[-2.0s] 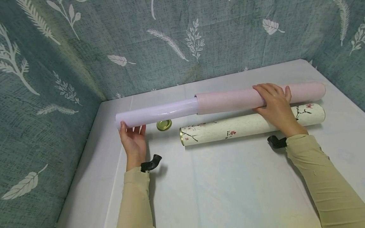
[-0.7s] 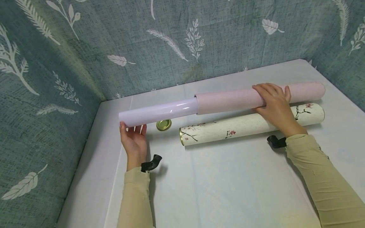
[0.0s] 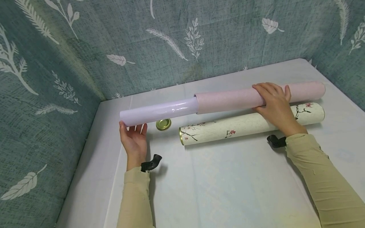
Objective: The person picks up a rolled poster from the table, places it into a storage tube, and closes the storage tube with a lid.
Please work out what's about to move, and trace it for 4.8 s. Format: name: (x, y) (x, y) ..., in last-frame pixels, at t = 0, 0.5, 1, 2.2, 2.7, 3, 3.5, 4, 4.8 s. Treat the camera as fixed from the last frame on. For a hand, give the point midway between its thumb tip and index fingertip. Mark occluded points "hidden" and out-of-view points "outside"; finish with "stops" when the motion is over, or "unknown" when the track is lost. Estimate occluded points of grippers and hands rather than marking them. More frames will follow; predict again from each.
rolled glossy white poster: (159, 112) (159, 112) (160, 112) (161, 111) (163, 111) (163, 111) (164, 111) (165, 110) (167, 109)
left hand: (121, 119) (121, 119) (123, 118) (127, 117) (129, 116) (129, 116) (132, 116) (134, 115) (137, 114)

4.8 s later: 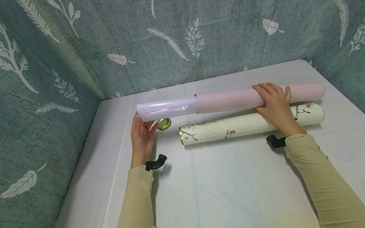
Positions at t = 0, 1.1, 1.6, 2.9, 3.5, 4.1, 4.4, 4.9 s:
rolled glossy white poster: (167, 109) (169, 108) (170, 108) (171, 108) (172, 108) (175, 108) stops
left hand: (137, 113) (139, 113) (142, 113) (144, 113) (145, 112) (150, 112) stops

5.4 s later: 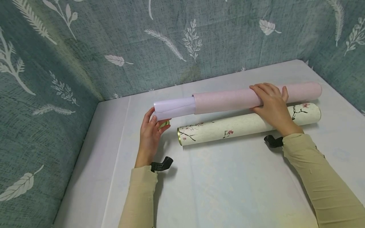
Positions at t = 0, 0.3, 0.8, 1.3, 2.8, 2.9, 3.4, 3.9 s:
rolled glossy white poster: (175, 108) (175, 107) (176, 108) (177, 108) (180, 107) stops
left hand: (152, 112) (153, 112) (153, 112) (155, 112) (160, 111) (160, 111) (164, 111) (166, 112)

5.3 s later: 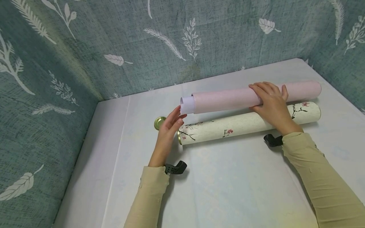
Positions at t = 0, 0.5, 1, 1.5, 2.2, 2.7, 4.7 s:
left hand: (176, 113) (180, 114) (183, 117) (188, 118) (191, 118) (181, 117) (163, 131)

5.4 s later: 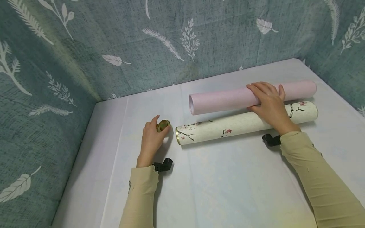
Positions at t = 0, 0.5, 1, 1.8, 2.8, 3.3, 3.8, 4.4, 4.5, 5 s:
gold metal lid: (164, 126) (162, 126) (162, 125) (162, 122) (164, 118) (174, 113) (182, 107) (189, 105) stops
left hand: (160, 121) (161, 123) (160, 120) (161, 126) (163, 115) (171, 110) (179, 106) (184, 102) stops

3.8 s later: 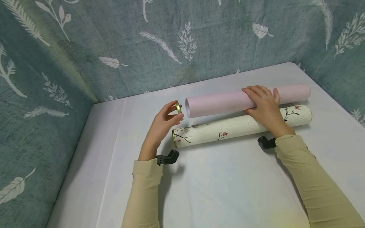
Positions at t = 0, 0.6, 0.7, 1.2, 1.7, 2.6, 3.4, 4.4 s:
pink storage tube: (249, 100) (248, 100) (248, 100) (248, 99) (248, 100) hidden (237, 99) hidden
gold metal lid: (179, 110) (185, 107) (185, 107) (186, 107) (187, 108) (187, 108) (177, 109) hidden
left hand: (176, 108) (181, 105) (181, 105) (183, 105) (185, 105) (186, 106) (175, 105) unknown

